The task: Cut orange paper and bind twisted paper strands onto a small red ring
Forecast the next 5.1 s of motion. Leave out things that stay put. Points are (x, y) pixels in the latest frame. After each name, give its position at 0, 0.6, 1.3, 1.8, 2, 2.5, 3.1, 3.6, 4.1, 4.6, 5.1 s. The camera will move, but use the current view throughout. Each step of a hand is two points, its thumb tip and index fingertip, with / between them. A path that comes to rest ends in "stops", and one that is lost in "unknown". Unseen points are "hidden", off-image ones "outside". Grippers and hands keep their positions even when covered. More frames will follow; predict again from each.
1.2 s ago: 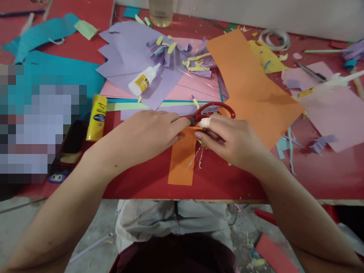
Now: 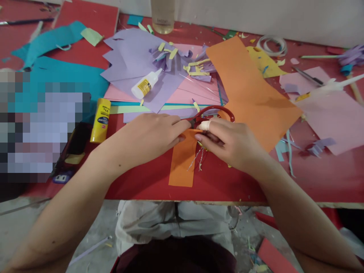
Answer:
orange paper strip: (183, 159) (183, 159) (183, 159) (183, 160) (183, 159) (184, 160) (188, 163) (189, 163) (189, 163) (190, 168) (194, 172)
twisted paper strands: (198, 158) (198, 157) (198, 158) (198, 157) (199, 157) (200, 157) (209, 165) (204, 161) (205, 162) (206, 166) (212, 169)
left hand: (180, 135)/(182, 131) (180, 135)/(181, 130) (180, 135)/(180, 131) (177, 135)/(182, 129) (176, 134)/(182, 131) (181, 133)/(185, 130) (197, 129)/(204, 129) (200, 129)/(201, 131) (197, 130)/(200, 132) (195, 135)/(200, 135) (187, 132)/(206, 131)
right hand: (199, 136)/(199, 136) (198, 136)/(198, 136) (198, 135)/(198, 136) (198, 136)/(197, 135) (198, 136)/(197, 135) (201, 135)/(201, 138) (219, 122)/(227, 143) (206, 133)/(210, 143) (208, 130)/(217, 144) (205, 134)/(213, 147) (213, 129)/(219, 145)

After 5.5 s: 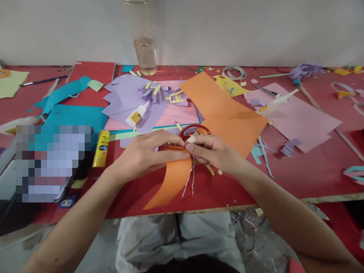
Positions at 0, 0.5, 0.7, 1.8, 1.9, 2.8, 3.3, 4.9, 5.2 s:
orange paper strip: (173, 181) (203, 129) (200, 120) (197, 110) (198, 110) (206, 102) (213, 105) (220, 208) (205, 147)
twisted paper strands: (190, 177) (182, 174) (181, 173) (176, 167) (177, 167) (180, 167) (181, 166) (174, 176) (185, 171)
left hand: (174, 154)/(187, 156) (181, 145)/(180, 149) (180, 142)/(178, 145) (175, 138)/(173, 143) (175, 137)/(173, 142) (178, 138)/(176, 146) (177, 137)/(178, 145) (175, 153)/(181, 156) (178, 152)/(178, 153)
right hand: (186, 146)/(193, 157) (183, 148)/(181, 158) (184, 146)/(183, 158) (182, 151)/(189, 158) (180, 149)/(183, 156) (186, 142)/(190, 154) (186, 143)/(192, 155) (192, 151)/(182, 154) (187, 151)/(189, 161)

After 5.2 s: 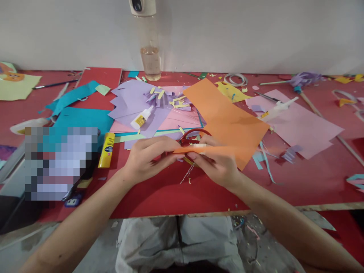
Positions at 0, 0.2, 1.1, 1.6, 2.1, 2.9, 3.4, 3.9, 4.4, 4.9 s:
orange paper strip: (208, 151) (203, 141) (206, 204) (207, 186) (175, 171) (175, 172) (177, 174) (177, 173) (175, 176) (177, 176)
twisted paper strands: (187, 174) (186, 172) hidden hidden (190, 165) (191, 167) (190, 166) (190, 168) (189, 170) hidden
left hand: (182, 155)/(181, 156) (183, 150)/(177, 155) (174, 157)/(185, 155) (174, 148)/(186, 148) (180, 147)/(181, 147) (181, 147)/(181, 148) (179, 147)/(179, 149) (178, 149)/(181, 150) (176, 152)/(178, 154) (177, 150)/(178, 152)
right hand: (190, 155)/(191, 164) (188, 154)/(187, 158) (188, 151)/(187, 151) (188, 146)/(188, 147) (186, 148)/(185, 148) (185, 149)/(183, 149) (185, 148)/(181, 148) (185, 149)/(184, 149) (184, 151)/(183, 152) (184, 151)/(184, 152)

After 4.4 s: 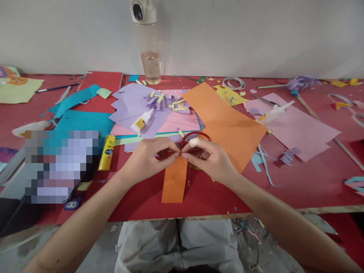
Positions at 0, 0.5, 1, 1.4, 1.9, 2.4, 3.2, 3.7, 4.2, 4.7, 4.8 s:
orange paper strip: (175, 179) (177, 179) (178, 178) (177, 179) (176, 177) (175, 176) (174, 175) (174, 176) (172, 174) stops

